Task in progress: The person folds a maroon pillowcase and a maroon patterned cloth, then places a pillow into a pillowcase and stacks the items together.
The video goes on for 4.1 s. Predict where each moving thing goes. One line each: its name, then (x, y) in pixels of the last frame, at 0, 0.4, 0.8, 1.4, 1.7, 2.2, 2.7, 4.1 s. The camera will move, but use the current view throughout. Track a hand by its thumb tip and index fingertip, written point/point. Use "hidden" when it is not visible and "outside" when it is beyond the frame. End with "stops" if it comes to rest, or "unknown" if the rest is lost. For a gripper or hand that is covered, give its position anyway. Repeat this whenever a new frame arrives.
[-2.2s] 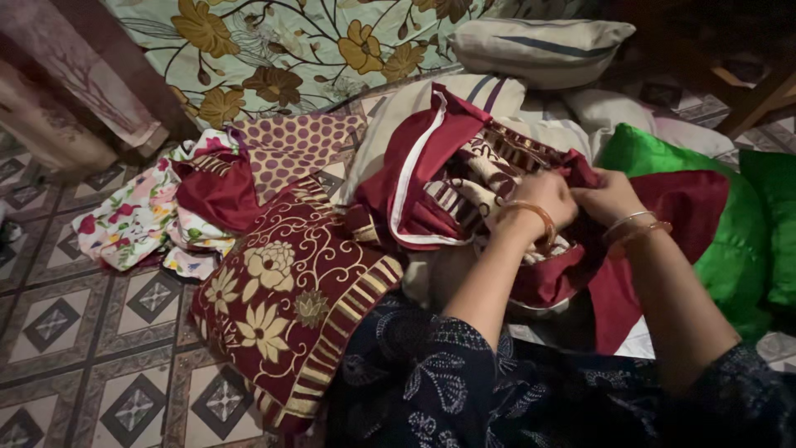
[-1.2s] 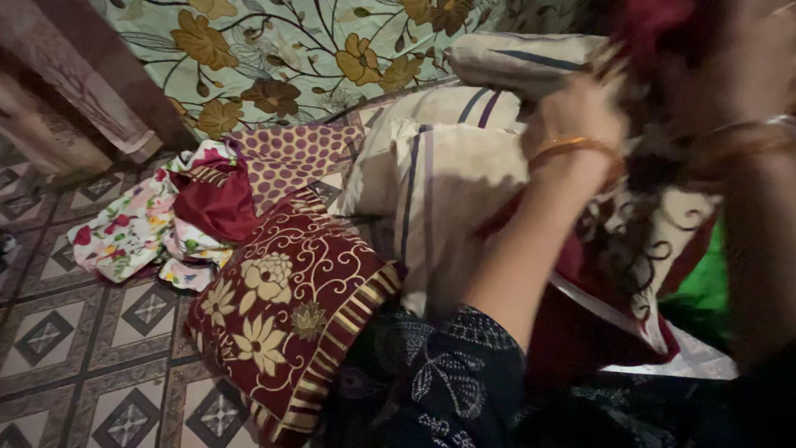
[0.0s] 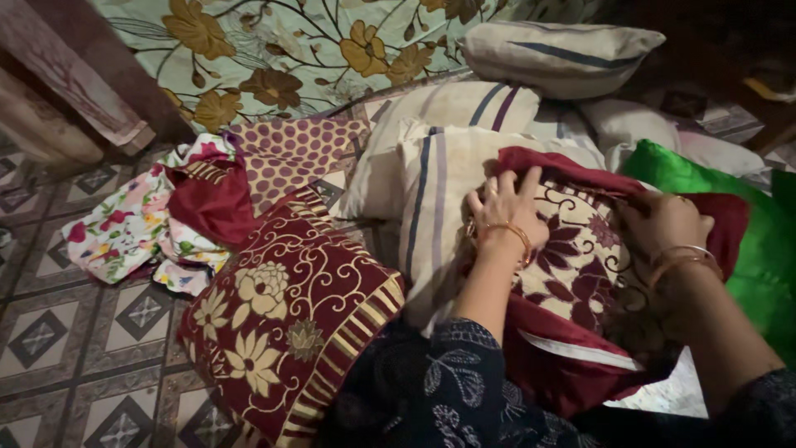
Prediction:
maroon pillowcase with floral panel: (582, 274) (579, 277) (576, 286) (575, 290) (579, 292) (601, 267) (597, 248) (490, 211)
left hand: (533, 224)/(533, 169) (527, 196)/(511, 158) (522, 192)/(517, 180) (552, 210)/(529, 183) (532, 205)/(512, 190) (606, 155)/(587, 123) (538, 202)/(510, 222) (549, 209)/(538, 197)
right hand: (619, 212)/(635, 203) (598, 206)/(629, 163) (652, 209)/(657, 200) (604, 266)/(607, 259) (592, 231)/(607, 182) (624, 172)/(624, 148) (624, 156)/(640, 149) (568, 219)/(575, 185)

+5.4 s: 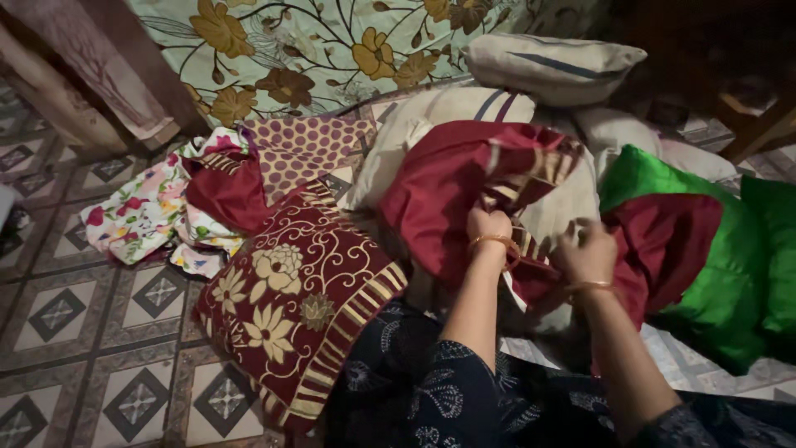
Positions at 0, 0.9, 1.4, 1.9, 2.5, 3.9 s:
maroon pillowcase with floral panel: (473, 199) (473, 195) (469, 180) (480, 187) (478, 191) (462, 193)
cream striped pillow: (547, 236) (539, 253) (548, 244) (555, 275) (560, 273) (543, 260)
left hand: (498, 208)/(495, 197) (523, 200)/(512, 204) (485, 159)/(479, 149) (542, 188)/(529, 169) (536, 184)/(517, 171) (490, 172)/(485, 153)
right hand: (561, 231)/(579, 218) (534, 218)/(544, 201) (585, 185)/(591, 181) (571, 209)/(589, 202) (574, 200)/(592, 230) (530, 184)/(549, 175)

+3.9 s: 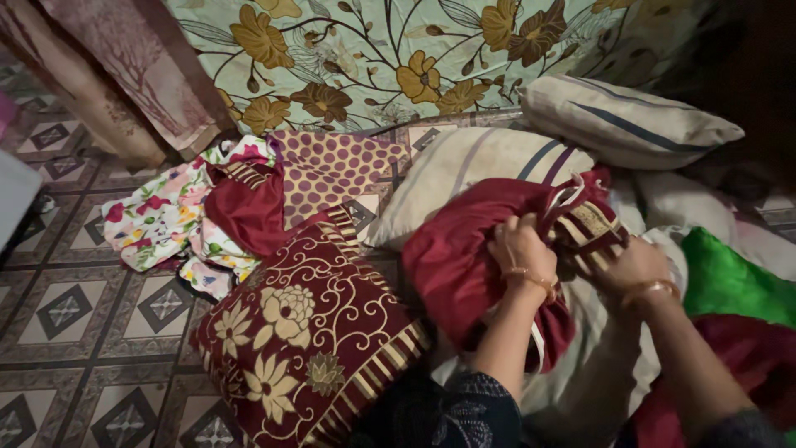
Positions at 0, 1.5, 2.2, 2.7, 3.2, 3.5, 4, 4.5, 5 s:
maroon pillowcase with floral panel: (504, 259) (526, 259) (507, 247) (497, 253) (503, 251) (500, 254) (485, 272) (497, 275) (573, 289)
cream striped pillow: (585, 348) (607, 382) (601, 391) (597, 404) (608, 415) (608, 412) (632, 422) (614, 428) (606, 411)
left hand: (538, 242)/(536, 220) (557, 297)/(555, 275) (520, 269)/(514, 238) (535, 271)/(528, 255) (533, 273)/(525, 261) (527, 296)/(518, 275) (587, 283)/(576, 273) (664, 273)/(650, 275) (766, 383)/(752, 387)
right hand: (581, 261)/(605, 253) (622, 279)/(647, 266) (669, 312)/(687, 296) (604, 347)/(617, 315) (555, 350)/(571, 306) (625, 349)/(645, 318) (610, 334)/(626, 315) (597, 333)/(587, 313) (662, 346)/(670, 322)

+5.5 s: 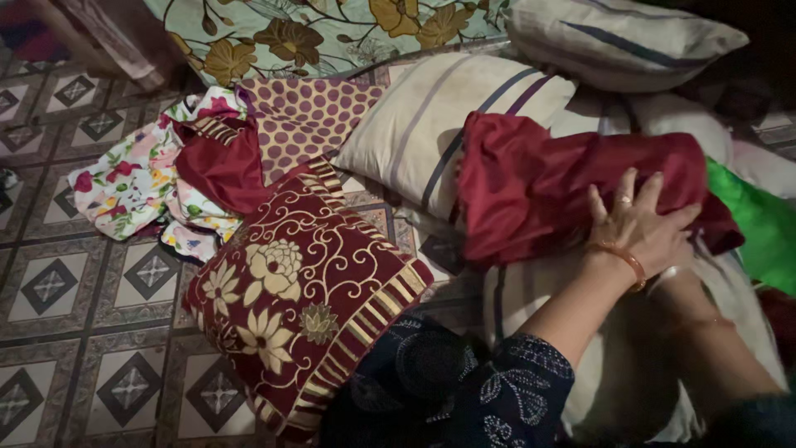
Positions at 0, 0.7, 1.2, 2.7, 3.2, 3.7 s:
maroon pillowcase with floral panel: (578, 193) (579, 202) (582, 190) (561, 186) (552, 192) (557, 198)
cream striped pillow: (622, 336) (629, 340) (624, 331) (569, 287) (557, 291) (547, 298)
left hand: (688, 233)/(700, 203) (651, 290)/(669, 290) (532, 251)/(522, 225) (705, 193)/(705, 179) (723, 211)/(722, 196) (692, 232)/(703, 216)
right hand: (616, 240)/(622, 222) (540, 260)/(556, 257) (575, 242)/(586, 246) (664, 239)/(702, 244) (656, 256)/(678, 252) (653, 275)/(655, 265)

